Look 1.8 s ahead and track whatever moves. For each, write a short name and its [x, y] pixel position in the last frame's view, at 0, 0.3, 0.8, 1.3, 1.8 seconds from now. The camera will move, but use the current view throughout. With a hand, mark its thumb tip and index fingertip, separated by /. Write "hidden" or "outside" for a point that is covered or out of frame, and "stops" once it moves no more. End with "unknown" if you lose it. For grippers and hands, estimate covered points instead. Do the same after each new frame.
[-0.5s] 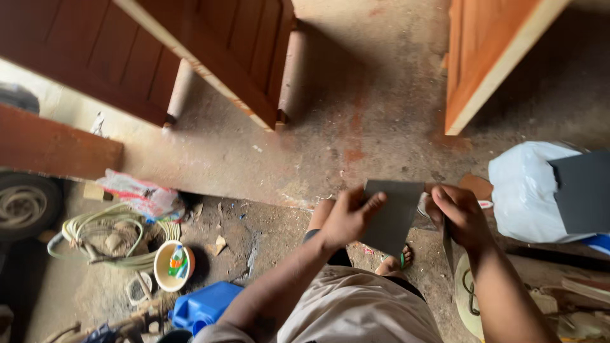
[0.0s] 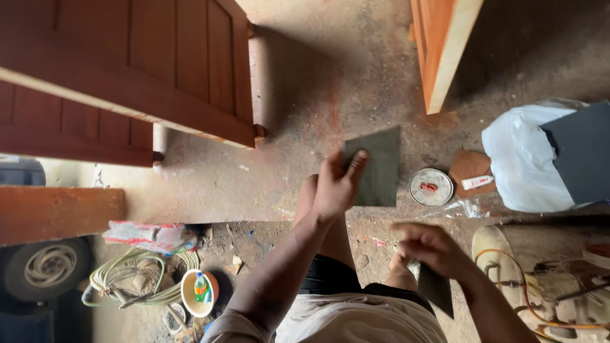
dark gray sandpaper piece: [373, 169] [431, 210] [427, 199] [386, 142] [412, 166]
dark gray sandpaper piece: [436, 288] [466, 246] [471, 231] [421, 284] [509, 242]
left hand: [368, 158]/[374, 154] [434, 191]/[438, 187] [427, 183]/[432, 171] [374, 135]/[369, 126] [435, 130]/[438, 142]
right hand: [407, 241]/[396, 232] [473, 191]/[462, 199] [467, 204]/[452, 204] [402, 241]/[395, 244] [545, 219]/[554, 219]

